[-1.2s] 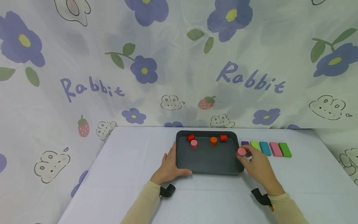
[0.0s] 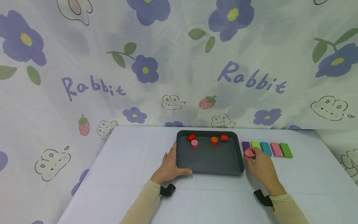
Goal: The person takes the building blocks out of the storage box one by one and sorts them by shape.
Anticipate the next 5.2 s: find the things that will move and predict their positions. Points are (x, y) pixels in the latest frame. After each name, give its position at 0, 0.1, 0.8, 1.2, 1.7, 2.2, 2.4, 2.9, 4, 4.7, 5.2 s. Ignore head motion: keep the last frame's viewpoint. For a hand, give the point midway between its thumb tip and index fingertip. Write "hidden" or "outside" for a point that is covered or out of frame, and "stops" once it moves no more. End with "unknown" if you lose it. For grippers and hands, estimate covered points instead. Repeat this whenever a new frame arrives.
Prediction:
right hand: (243, 155) (243, 157) (244, 159) (245, 161) (244, 161) (244, 159) (244, 157) (243, 154) (232, 146) (223, 133) (217, 130)

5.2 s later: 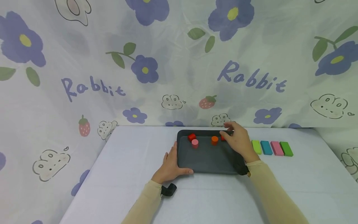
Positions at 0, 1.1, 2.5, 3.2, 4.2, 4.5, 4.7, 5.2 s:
orange cylinder block: (215, 140) (214, 140) (215, 138) (216, 135) (224, 140) (230, 142) (233, 143) (241, 147)
right hand: (217, 129) (208, 135) (210, 141) (210, 137) (219, 142) (224, 145) (227, 145) (236, 149)

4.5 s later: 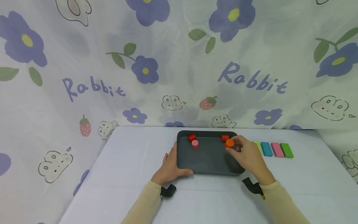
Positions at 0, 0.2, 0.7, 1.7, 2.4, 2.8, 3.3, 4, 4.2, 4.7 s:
orange cylinder block: (230, 143) (233, 144) (241, 148) (258, 148) (261, 151) (261, 155) (260, 157) (260, 159) stops
right hand: (224, 146) (227, 146) (236, 150) (253, 151) (257, 155) (258, 158) (257, 160) stops

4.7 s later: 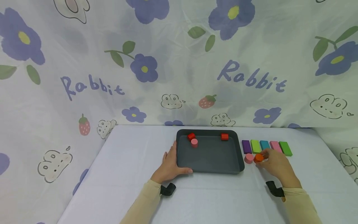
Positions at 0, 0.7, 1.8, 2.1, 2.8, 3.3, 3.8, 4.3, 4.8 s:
right hand: (256, 161) (257, 156) (239, 146) (233, 143) (222, 135) (219, 135) (217, 135) (217, 137) (216, 138)

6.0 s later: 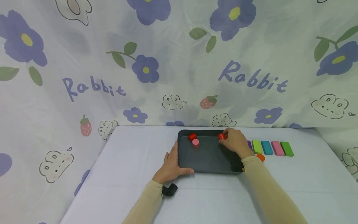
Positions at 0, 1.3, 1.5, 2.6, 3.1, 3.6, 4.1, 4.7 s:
red cylinder block: (222, 137) (230, 138) (232, 139) (248, 145) (257, 148) (264, 148) (271, 150) (273, 152)
right hand: (217, 138) (226, 138) (228, 139) (245, 146) (252, 149) (259, 149) (266, 150) (269, 155)

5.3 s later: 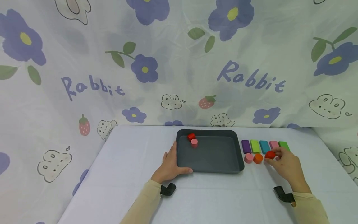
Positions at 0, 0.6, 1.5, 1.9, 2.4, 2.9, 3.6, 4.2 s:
right hand: (266, 158) (265, 160) (265, 160) (266, 159) (265, 155) (259, 154) (246, 152) (233, 148)

